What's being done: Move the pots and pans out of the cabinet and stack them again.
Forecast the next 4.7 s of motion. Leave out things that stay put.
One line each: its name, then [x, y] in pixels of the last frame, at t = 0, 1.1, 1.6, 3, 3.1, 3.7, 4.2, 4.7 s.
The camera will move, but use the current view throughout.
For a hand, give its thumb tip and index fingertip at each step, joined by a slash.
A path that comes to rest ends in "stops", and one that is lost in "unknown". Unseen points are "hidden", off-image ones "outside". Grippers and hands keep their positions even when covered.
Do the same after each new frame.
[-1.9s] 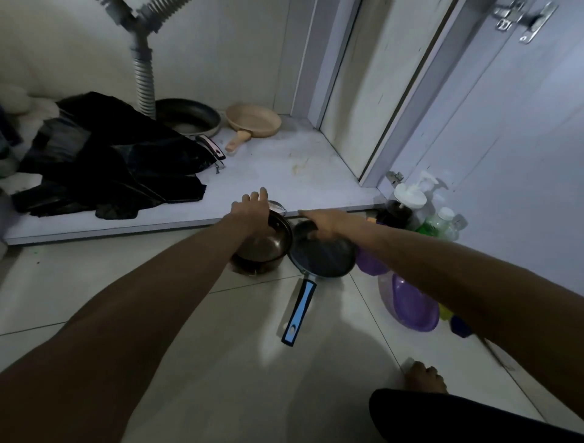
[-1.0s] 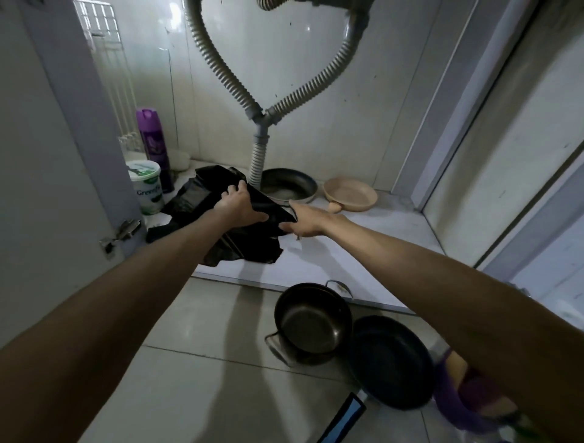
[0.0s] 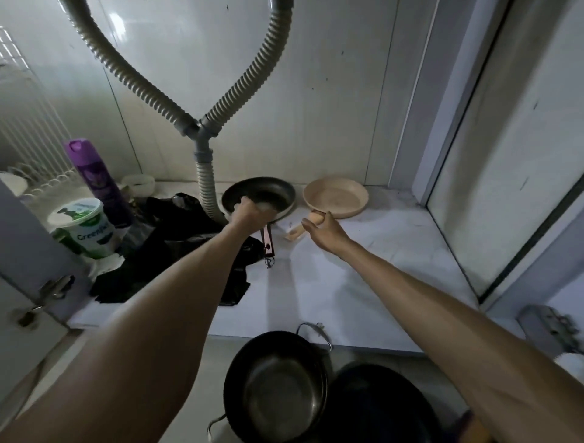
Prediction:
beige frying pan: [336, 196] [335, 196] [359, 191] [161, 256] [149, 286] [127, 408] [146, 429] [149, 428]
large black frying pan with pink handle: [259, 196] [257, 200] [275, 185] [33, 338] [1, 381] outside outside outside
left hand: [280, 208]/[248, 203] [266, 223]/[270, 229] [279, 225]/[282, 241] outside outside outside outside outside
right hand: [301, 217]/[321, 213] [311, 219]/[307, 220] [353, 227]/[339, 250] [191, 326]/[203, 345] [168, 366]/[185, 387] outside outside outside

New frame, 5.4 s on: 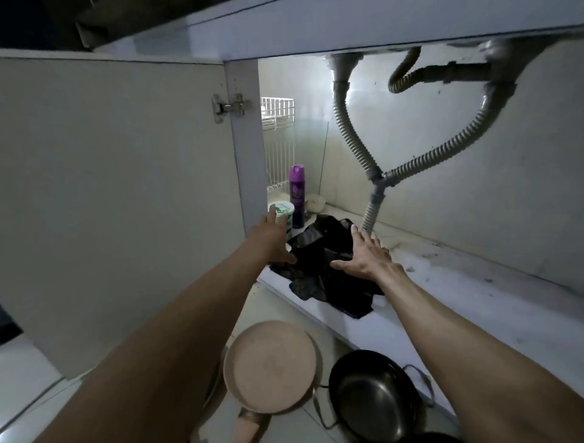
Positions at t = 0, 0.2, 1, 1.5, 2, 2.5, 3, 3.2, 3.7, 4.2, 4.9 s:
bunch of black plastic bags: [324, 265] [324, 265] [323, 260] [343, 268] [420, 298] outside hidden hidden hidden hidden hidden
left hand: [295, 260]/[284, 211] [313, 264]/[299, 216] [320, 284]/[323, 256] [349, 282]/[350, 281] [438, 312]/[444, 310] outside unknown
right hand: [331, 262]/[356, 223] [343, 268]/[370, 231] [332, 284]/[342, 271] [374, 303]/[367, 302] [483, 355]/[470, 353] unknown

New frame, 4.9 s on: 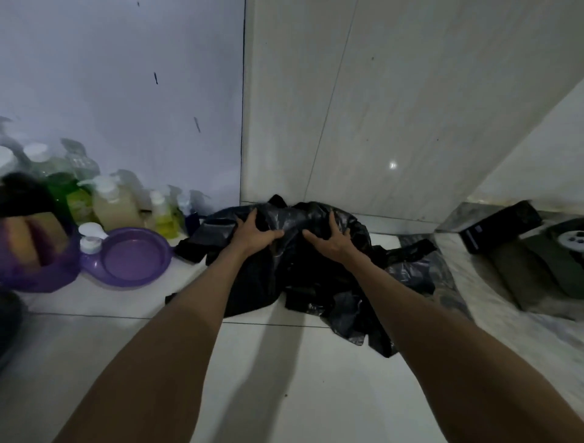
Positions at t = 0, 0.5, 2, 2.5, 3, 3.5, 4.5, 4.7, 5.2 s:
bunch of black plastic bags: [297, 265] [314, 274] [169, 334] stops
left hand: [287, 232]/[255, 209] [298, 264]/[292, 238] outside outside outside outside outside outside outside
right hand: [301, 234]/[330, 214] [298, 267]/[304, 245] outside outside outside outside outside outside outside

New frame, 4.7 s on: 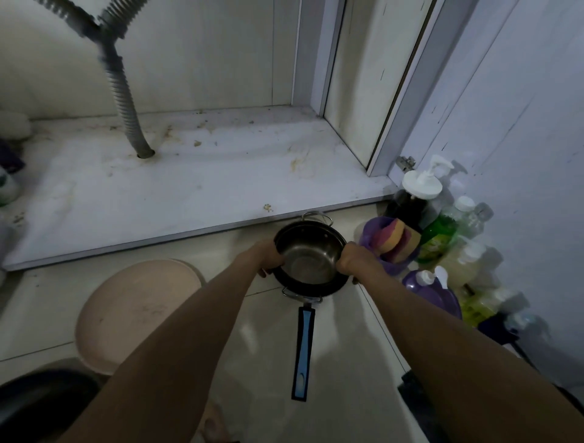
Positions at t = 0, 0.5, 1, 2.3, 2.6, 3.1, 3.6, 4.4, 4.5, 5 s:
two-handled steel pot: [309, 256] [309, 254] [309, 254] [309, 254] [309, 256] [253, 243] [193, 272] [198, 275] [210, 271] [299, 260]
black frying pan with blue handle: [309, 272] [309, 272] [309, 272] [309, 272] [309, 271] [254, 263] [195, 293] [198, 295] [209, 291] [299, 278]
beige frying pan: [137, 312] [137, 312] [133, 315] [191, 287] [191, 287] [191, 287] [191, 287] [194, 307] [206, 302] [297, 284]
left hand: [284, 260]/[279, 258] [163, 266]/[138, 257] [94, 328]/[82, 320] [283, 238]/[273, 240] [288, 252]/[283, 254] [225, 249]/[224, 252] [162, 280]/[155, 281] [173, 292]/[161, 298] [183, 288]/[171, 293] [277, 267]/[262, 271]
right hand: [338, 264]/[346, 257] [220, 243]/[232, 229] [202, 283]/[203, 277] [326, 238]/[348, 232] [333, 266]/[340, 267] [286, 250]/[289, 248] [228, 265]/[233, 258] [235, 270]/[242, 262] [242, 269]/[249, 261] [325, 264]/[332, 261]

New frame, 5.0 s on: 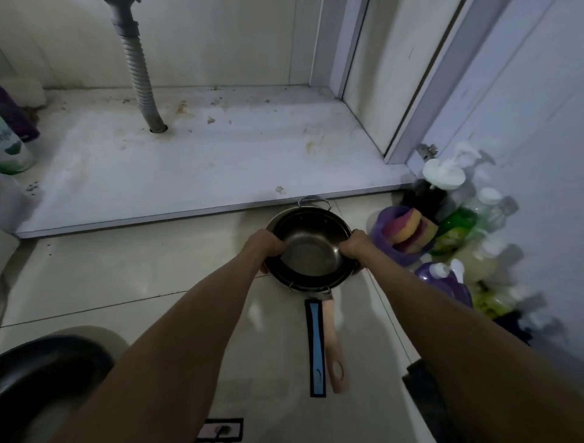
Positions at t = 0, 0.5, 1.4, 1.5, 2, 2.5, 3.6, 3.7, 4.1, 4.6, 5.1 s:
two-handled steel pot: [310, 245] [312, 244] [312, 244] [312, 244] [312, 244] [312, 244] [317, 243] [315, 243] [271, 222] [172, 256] [170, 269]
black frying pan with blue handle: [310, 263] [315, 263] [315, 263] [315, 263] [315, 263] [315, 263] [315, 264] [314, 264] [270, 248] [169, 282] [166, 294]
beige frying pan: [308, 269] [311, 267] [311, 267] [311, 267] [311, 267] [311, 267] [312, 271] [311, 272] [266, 257] [167, 295] [165, 306]
large black frying pan with pink handle: [50, 388] [50, 388] outside outside [91, 331] [167, 283] [175, 288] stops
left hand: [288, 251]/[272, 253] [273, 226]/[244, 233] outside outside [45, 322]/[38, 319] [131, 281]/[122, 268] [291, 243]/[268, 238] [293, 244]/[268, 239] [242, 222]/[224, 223] [131, 259]/[123, 264] [141, 280]/[102, 285]
right hand: [337, 251]/[344, 248] [305, 199]/[316, 191] [82, 355]/[90, 349] [80, 353]/[89, 345] [188, 291]/[183, 284] [241, 277]/[235, 276] [328, 265]/[347, 263] [331, 267]/[345, 264] [297, 244]/[305, 239] [197, 268]/[219, 256] [201, 243]/[237, 248]

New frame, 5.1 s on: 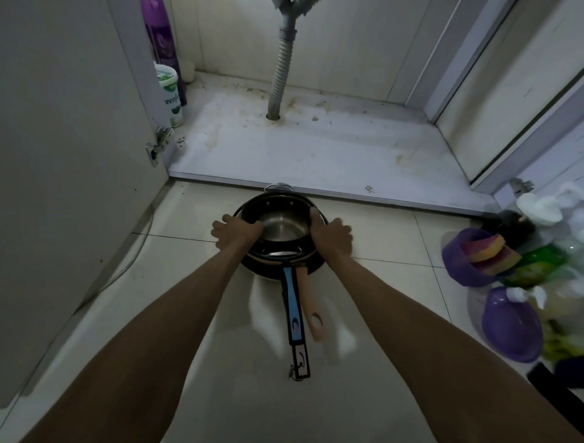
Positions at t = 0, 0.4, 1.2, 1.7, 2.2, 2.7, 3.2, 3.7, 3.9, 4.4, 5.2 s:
two-handled steel pot: [281, 224] [281, 225] [282, 223] [281, 224] [288, 251] [315, 220] [416, 128] [386, 137] [363, 132] [341, 121] [346, 110]
black frying pan with blue handle: [281, 240] [281, 241] [282, 241] [281, 242] [287, 270] [312, 241] [406, 155] [380, 155] [357, 149] [336, 136] [346, 125]
beige frying pan: [278, 249] [278, 248] [278, 249] [279, 252] [285, 282] [310, 251] [399, 170] [376, 167] [353, 159] [332, 144] [341, 131]
large black frying pan with pink handle: [279, 248] [279, 248] [281, 250] [283, 252] [286, 278] [310, 250] [390, 169] [375, 169] [352, 161] [333, 146] [339, 133]
left hand: [258, 227]/[226, 223] [277, 229]/[242, 270] [255, 214]/[245, 235] [252, 220]/[239, 226] [263, 241]/[246, 236] [282, 213]/[266, 209] [363, 131]/[338, 123] [356, 134]/[350, 131] [336, 131]/[328, 128] [321, 118]/[313, 118] [356, 147]/[364, 107]
right hand: [312, 209]/[331, 224] [314, 236]/[291, 255] [289, 251]/[285, 270] [286, 258]/[290, 275] [325, 279]/[332, 287] [351, 240]/[361, 254] [440, 148]/[448, 178] [410, 166]/[418, 181] [386, 158]/[390, 174] [364, 145]/[368, 160] [387, 169]/[403, 161]

